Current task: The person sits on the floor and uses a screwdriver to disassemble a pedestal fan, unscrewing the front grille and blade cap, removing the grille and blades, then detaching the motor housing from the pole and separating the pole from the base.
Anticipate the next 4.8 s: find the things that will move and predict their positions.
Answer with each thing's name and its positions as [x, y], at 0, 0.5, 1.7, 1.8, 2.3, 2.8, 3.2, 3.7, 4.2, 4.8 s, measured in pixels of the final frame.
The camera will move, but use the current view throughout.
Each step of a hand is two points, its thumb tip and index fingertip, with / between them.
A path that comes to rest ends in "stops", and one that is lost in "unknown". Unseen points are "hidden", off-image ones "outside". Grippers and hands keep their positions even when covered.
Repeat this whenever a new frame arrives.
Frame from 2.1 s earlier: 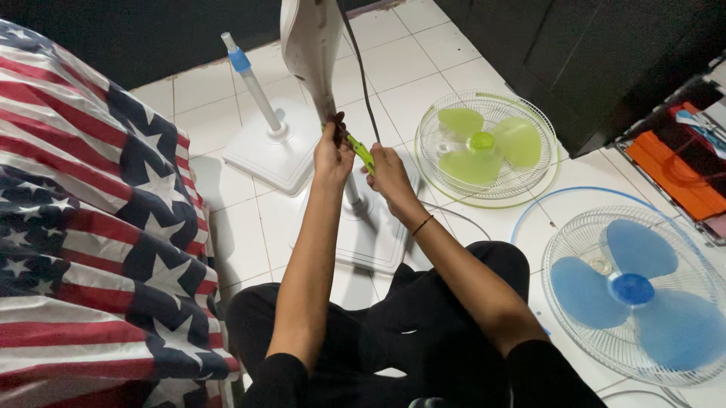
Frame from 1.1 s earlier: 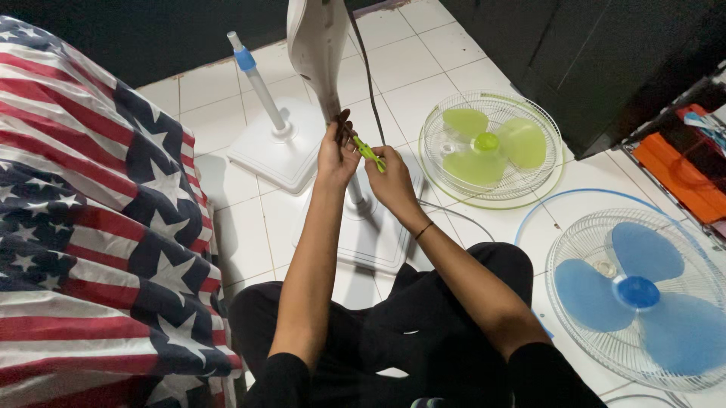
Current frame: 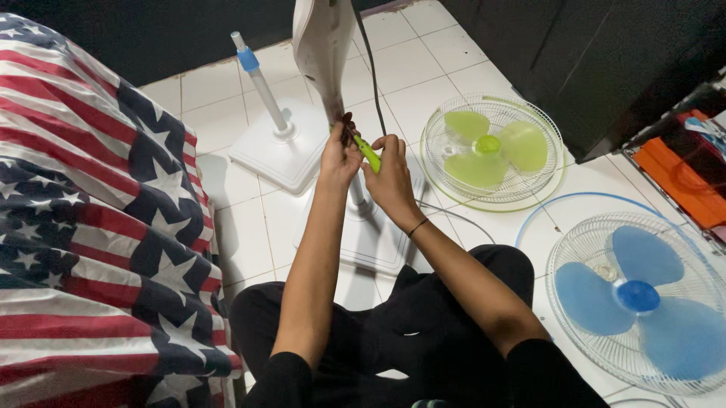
green-handled screwdriver: [365, 150] [367, 151] [369, 151] [370, 149] [371, 147] [370, 147] [370, 149] [368, 154] [381, 185] [461, 246]
left hand: [340, 120]/[349, 112] [340, 122]/[353, 114] [339, 122]/[348, 115] [337, 123]/[347, 117] [338, 119]/[351, 113] [338, 123]/[352, 116] [340, 122]/[352, 114] [342, 123]/[352, 117] [339, 147]/[353, 141] [424, 237]/[425, 232]
right hand: [364, 167]/[381, 149] [361, 157]/[371, 162] [367, 164]/[377, 148] [367, 162]/[377, 153] [370, 157]/[386, 139] [370, 160]/[383, 143] [373, 163]/[382, 142] [370, 168]/[375, 145] [377, 195]/[385, 182] [440, 242]/[443, 234]

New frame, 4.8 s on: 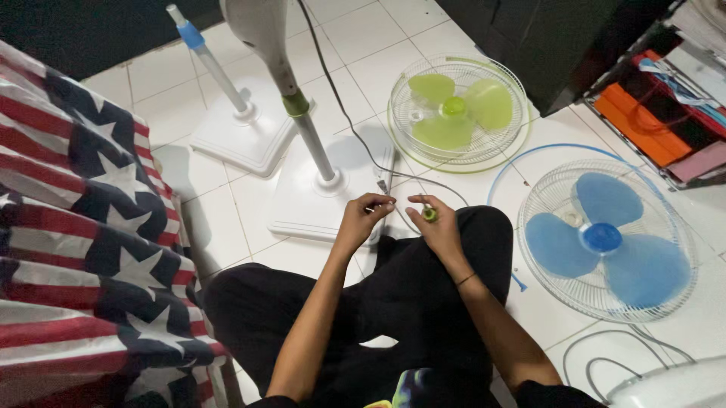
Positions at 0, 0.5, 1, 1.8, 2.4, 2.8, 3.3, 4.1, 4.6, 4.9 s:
green-handled screwdriver: [429, 212] [415, 215] [433, 185] [443, 173] [405, 144] [393, 139] [390, 132] [405, 191] [420, 184] [424, 184]
white fan motor housing with cord: [256, 17] [256, 17] [256, 17] [214, 26] [183, 26] stops
white fan stand with green collar: [328, 178] [328, 178] [329, 177] [318, 200] [300, 199] stops
small screw: [388, 204] [390, 213] hidden hidden hidden hidden [382, 133] [364, 138] stops
left hand: [391, 207]/[392, 202] [403, 216]/[403, 211] [321, 134]/[284, 116] [298, 152]/[279, 138] [280, 171]/[250, 165] [369, 171]/[365, 164] [388, 136]/[383, 128] [365, 138]/[363, 137] [365, 141]/[359, 135] [369, 145]/[361, 135]
right hand: [408, 211]/[410, 202] [406, 214]/[406, 207] [418, 185]/[420, 183] [430, 172]/[431, 170] [397, 146]/[403, 149] [383, 142]/[388, 146] [384, 132]/[391, 138] [395, 186]/[397, 188] [410, 181]/[411, 183] [415, 181]/[414, 182]

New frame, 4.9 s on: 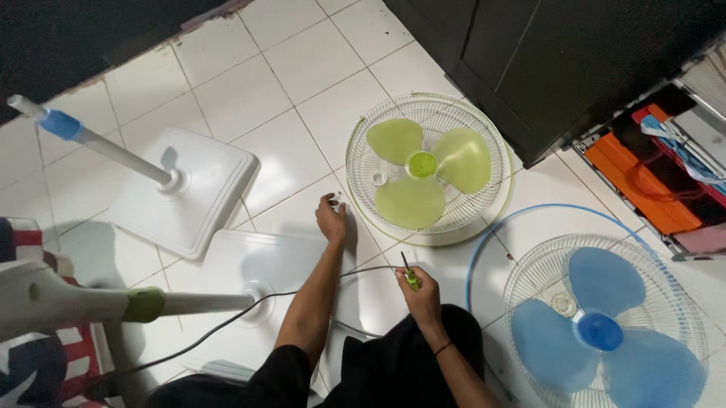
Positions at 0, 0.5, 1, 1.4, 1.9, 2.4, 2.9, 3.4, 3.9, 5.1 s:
green-handled screwdriver: [410, 275] [384, 293] [353, 326] [340, 340] [244, 365] [92, 327] [83, 281] [341, 283] [350, 299] [363, 305]
white fan motor housing with cord: [34, 297] [34, 297] [34, 297] [7, 215] outside outside outside [206, 269] [280, 280] [302, 296]
left hand: [343, 206]/[332, 196] [341, 284]/[335, 273] [213, 335]/[194, 325] [105, 313]/[0, 244] [54, 300]/outside outside unknown
right hand: [398, 274]/[397, 272] [370, 295]/[370, 293] [336, 328]/[335, 327] [319, 344]/[308, 336] [214, 382]/[228, 307] [53, 353]/[51, 264] outside/[20, 244] [308, 305]/[296, 258] [319, 313]/[334, 290] [289, 345]/[364, 258]

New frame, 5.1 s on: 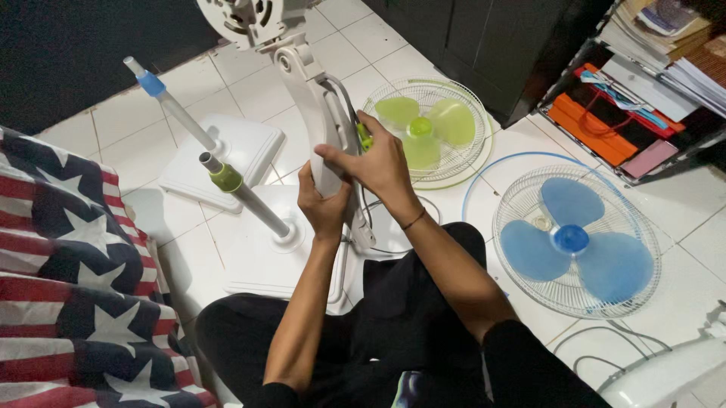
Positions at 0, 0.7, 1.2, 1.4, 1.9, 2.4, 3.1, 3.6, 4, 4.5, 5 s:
green-handled screwdriver: [363, 135] [410, 112] [443, 135] [447, 140] [429, 127] [366, 84] [348, 77] [385, 198] [406, 260] [382, 136] [380, 112]
white fan motor housing with cord: [326, 130] [382, 125] [416, 136] [421, 140] [406, 130] [347, 83] [334, 54] [341, 60] [352, 84] [354, 93] [355, 99]
left hand: [350, 176]/[317, 159] [317, 223]/[322, 227] [358, 234]/[362, 239] [354, 227]/[360, 230] [313, 143]/[317, 146] [303, 81]/[303, 89] [333, 80]/[319, 59] [338, 80]/[328, 65] [347, 102]/[339, 86] [344, 111]/[340, 96] [341, 111]/[342, 93]
right hand: [319, 152]/[363, 111] [371, 121]/[385, 120] [409, 140]/[416, 141] [414, 146]/[422, 150] [400, 130]/[408, 134] [342, 75]/[352, 88] [333, 44]/[339, 59] [370, 196]/[373, 193] [391, 255]/[394, 252] [378, 144]/[382, 133] [375, 119]/[380, 109]

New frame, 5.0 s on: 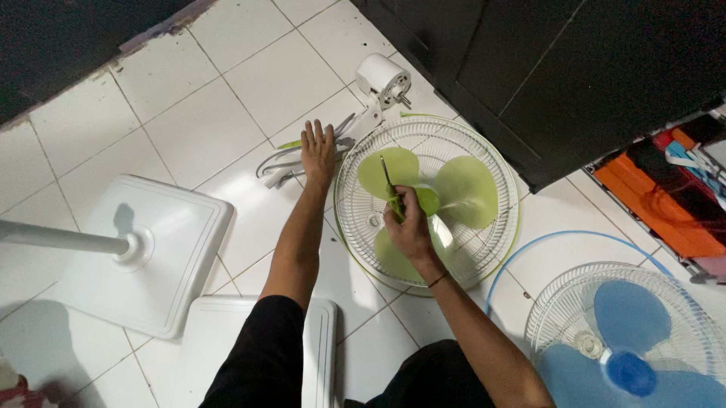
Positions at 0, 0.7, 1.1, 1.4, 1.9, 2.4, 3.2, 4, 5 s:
green-handled screwdriver: [394, 197] [397, 207] [365, 268] [360, 322] [385, 372] [352, 385] [338, 390] [335, 379] [309, 379]
white fan stand with green collar: [267, 360] [267, 360] [267, 360] [267, 360] [262, 390] [259, 407] [273, 393] stops
left hand: [329, 150]/[328, 125] [373, 244]/[357, 219] [350, 384]/[342, 361] [302, 397]/[281, 388] [213, 389]/[186, 371] [205, 402]/[180, 395] [246, 376]/[239, 372] [245, 383]/[231, 368] [228, 357]/[229, 367]
right hand: [387, 208]/[393, 192] [390, 221]/[395, 197] [362, 285]/[360, 258] [348, 339]/[354, 317] [371, 386]/[379, 367] [343, 399]/[348, 382] [317, 404]/[321, 397] [322, 393]/[313, 387] [293, 390]/[280, 382]

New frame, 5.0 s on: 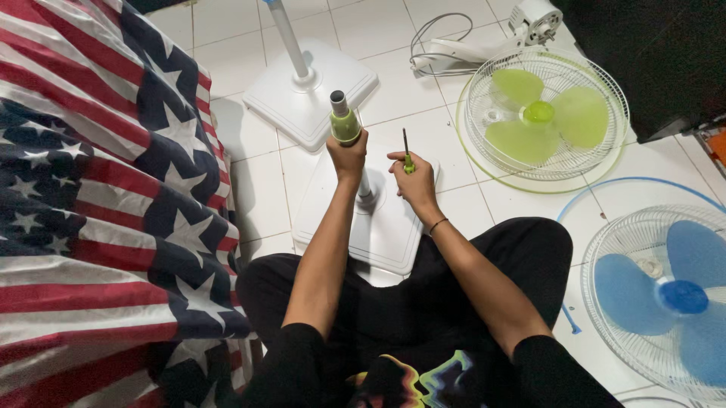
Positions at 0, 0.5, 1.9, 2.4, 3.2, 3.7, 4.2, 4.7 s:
green-handled screwdriver: [408, 162] [409, 164] [359, 127] [382, 127] [373, 129] stops
left hand: [364, 128]/[361, 137] [366, 138]/[359, 128] [358, 141]/[359, 142] [368, 148]/[364, 147] stops
right hand: [397, 163]/[388, 158] [395, 166]/[391, 159] [325, 138]/[353, 114] [351, 138]/[363, 114] [341, 147]/[361, 102] [343, 139]/[365, 95] [335, 144]/[364, 95] [347, 138]/[363, 94]

